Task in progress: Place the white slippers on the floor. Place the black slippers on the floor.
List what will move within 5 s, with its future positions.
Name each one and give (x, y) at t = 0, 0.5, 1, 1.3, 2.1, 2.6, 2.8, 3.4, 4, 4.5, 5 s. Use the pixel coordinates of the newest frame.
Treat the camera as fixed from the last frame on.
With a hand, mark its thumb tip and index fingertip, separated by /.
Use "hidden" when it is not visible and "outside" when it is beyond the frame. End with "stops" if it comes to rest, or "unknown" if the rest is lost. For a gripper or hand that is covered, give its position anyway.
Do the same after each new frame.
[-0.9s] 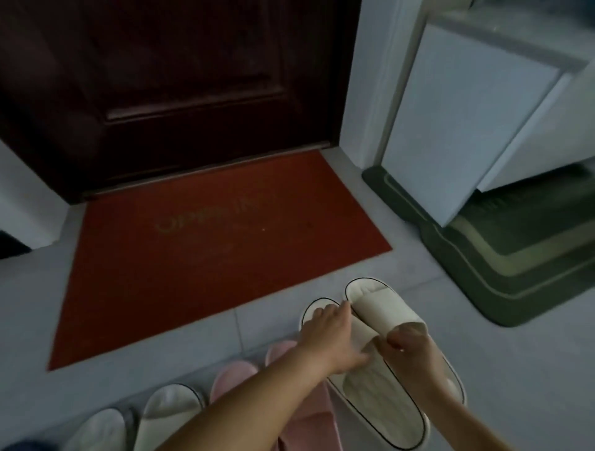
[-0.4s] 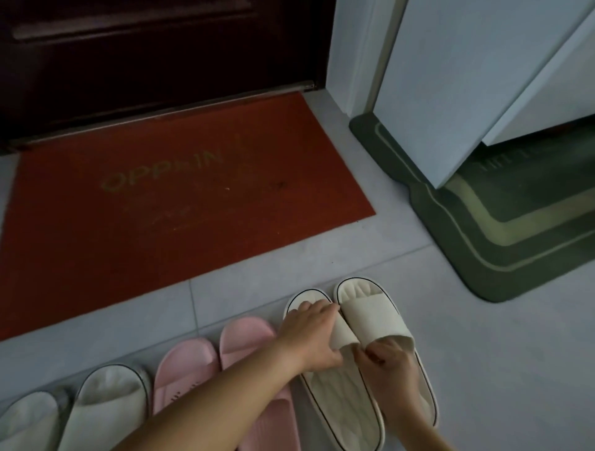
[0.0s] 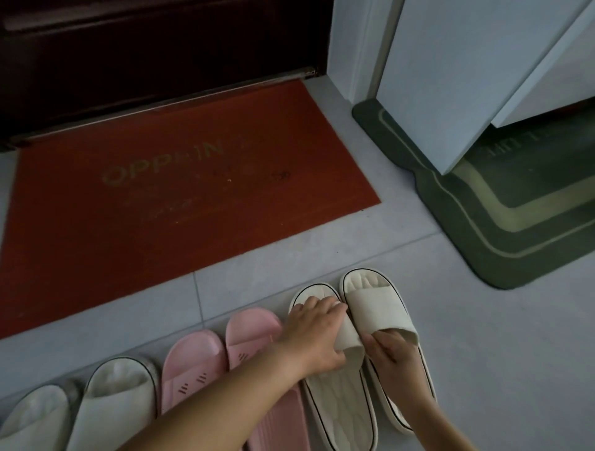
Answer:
left hand: (341, 350)/(343, 306) (344, 352)/(343, 306) (345, 351)/(340, 297) (282, 337)/(274, 287) outside outside outside outside outside outside outside
right hand: (366, 336)/(378, 362) (370, 332)/(379, 356) (366, 333)/(380, 364) (291, 335)/(296, 321) outside outside outside outside outside outside outside

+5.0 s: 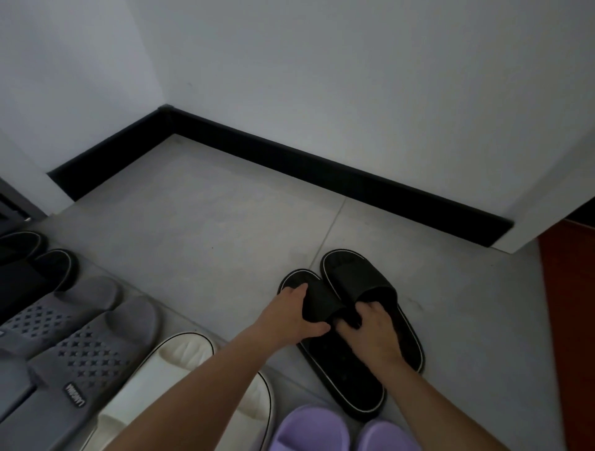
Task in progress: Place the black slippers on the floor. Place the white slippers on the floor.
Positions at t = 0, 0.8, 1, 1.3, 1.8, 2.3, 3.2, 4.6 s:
black slipper with white trim: (333, 342) outside hidden hidden hidden hidden hidden hidden
black slipper with white trim: (374, 309) outside hidden hidden hidden hidden hidden hidden
left hand: (329, 325)/(304, 278) outside unknown
right hand: (339, 319)/(352, 318) outside unknown

